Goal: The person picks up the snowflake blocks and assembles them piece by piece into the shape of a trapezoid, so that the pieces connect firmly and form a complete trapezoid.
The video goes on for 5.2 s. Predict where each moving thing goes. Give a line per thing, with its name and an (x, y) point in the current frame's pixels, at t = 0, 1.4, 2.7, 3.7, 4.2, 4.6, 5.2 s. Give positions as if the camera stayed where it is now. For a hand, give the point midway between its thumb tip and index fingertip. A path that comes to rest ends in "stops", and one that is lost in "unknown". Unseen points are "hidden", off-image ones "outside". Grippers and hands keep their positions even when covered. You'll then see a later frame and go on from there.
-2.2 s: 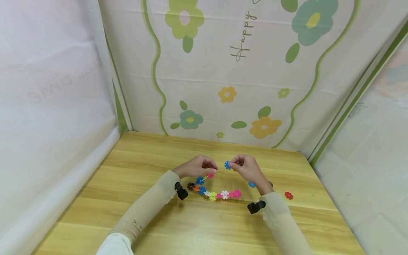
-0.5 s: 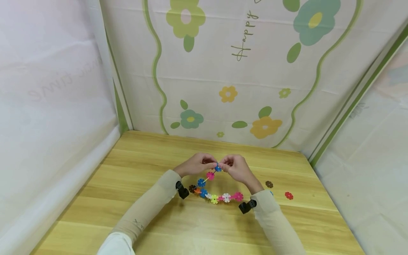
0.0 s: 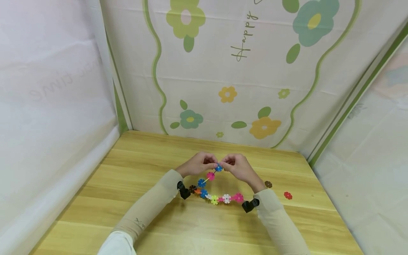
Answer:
blue snowflake block: hidden (251, 183) (241, 172) (222, 163) (222, 162) (222, 163) (223, 166)
right hand: (220, 166) (252, 186) (243, 173) (224, 163) (224, 163) (223, 162) (224, 166)

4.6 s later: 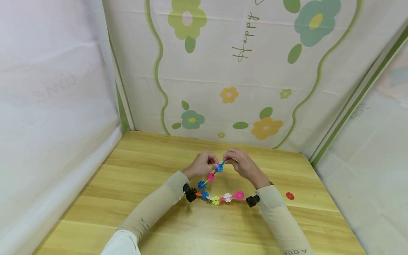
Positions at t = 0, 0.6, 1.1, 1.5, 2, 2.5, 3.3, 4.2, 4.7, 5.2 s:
yellow snowflake block: (250, 174) (250, 174) (250, 174) (250, 173) (240, 167) (230, 160) (226, 164) (223, 161) (221, 159) (221, 157)
brown snowflake block: hidden (270, 184) (270, 184) (270, 184) (270, 184) (270, 184) (270, 184) (270, 184) (269, 183) (248, 173)
left hand: (218, 168) (219, 170) (219, 170) (218, 170) (219, 166) (224, 166) (224, 170) (222, 167) (220, 164) (220, 159)
right hand: (224, 162) (226, 166) (246, 166) (250, 175) (242, 166) (232, 159) (226, 162) (268, 175) (271, 186) (248, 177)

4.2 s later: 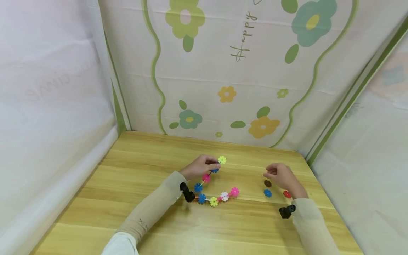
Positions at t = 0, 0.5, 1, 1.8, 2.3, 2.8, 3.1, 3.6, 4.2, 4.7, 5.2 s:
yellow snowflake block: (222, 160) (219, 158) (219, 156) (216, 157) (215, 156) (215, 157) (215, 158) (213, 157) stops
brown snowflake block: (268, 183) (267, 182) (247, 172) (220, 164) (217, 163) (217, 162) (217, 163) (216, 162) stops
blue snowflake block: (268, 193) (268, 193) (268, 193) (268, 193) (268, 193) (268, 193) (268, 193) (268, 193) (267, 192) (261, 192) (233, 177)
left hand: (221, 166) (219, 163) (218, 158) (215, 158) (214, 158) (214, 161) (214, 162) (212, 160) (212, 160) (211, 161) (210, 164)
right hand: (266, 173) (268, 185) (246, 176) (219, 169) (217, 167) (218, 166) (217, 167) (250, 173) (269, 196) (265, 194) (237, 179)

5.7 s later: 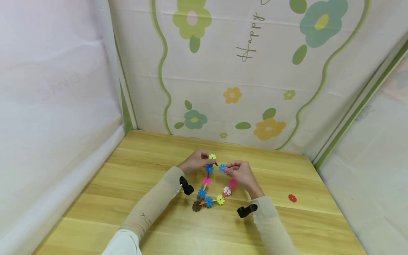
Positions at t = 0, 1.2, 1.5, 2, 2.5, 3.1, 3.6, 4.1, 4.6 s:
red snowflake block: (292, 198) (292, 198) (292, 198) (292, 198) (293, 197) (287, 195) (248, 179) (225, 172) (222, 172)
right hand: (225, 169) (225, 167) (253, 170) (292, 192) (294, 201) (290, 199) (250, 182) (227, 176) (224, 176)

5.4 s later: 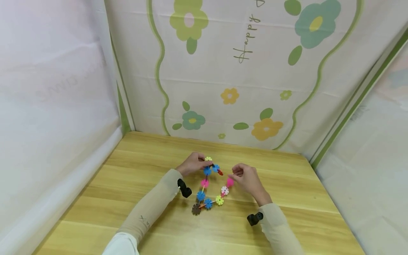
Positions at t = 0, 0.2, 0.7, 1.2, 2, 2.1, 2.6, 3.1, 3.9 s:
multicolored snowflake block chain: (219, 200) (220, 200) (219, 201) (215, 202) (212, 201) (212, 201) (216, 202) (229, 197) (229, 194)
blue snowflake block: (208, 171) (207, 172) (208, 172) (208, 172) (206, 171) (206, 171) (207, 172) (206, 177) (214, 188)
yellow snowflake block: (208, 159) (209, 160) (209, 160) (209, 161) (207, 159) (207, 159) (208, 160) (202, 165) hidden
left hand: (207, 165) (207, 165) (208, 165) (206, 166) (205, 165) (205, 165) (211, 166) (215, 172) (219, 179)
right hand: (230, 176) (236, 179) (232, 184) (226, 182) (225, 182) (225, 182) (227, 180) (224, 171) (221, 173)

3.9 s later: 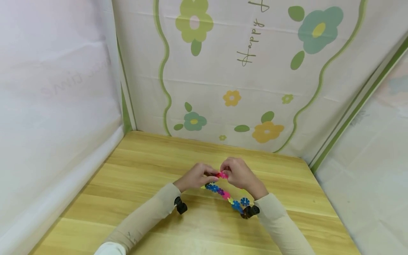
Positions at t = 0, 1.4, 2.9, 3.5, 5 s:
multicolored snowflake block chain: (229, 195) (239, 178) (236, 180) stops
left hand: (220, 180) (214, 179) (218, 191) (221, 193) (223, 195)
right hand: (222, 174) (243, 183) (235, 199) (230, 197) (228, 197)

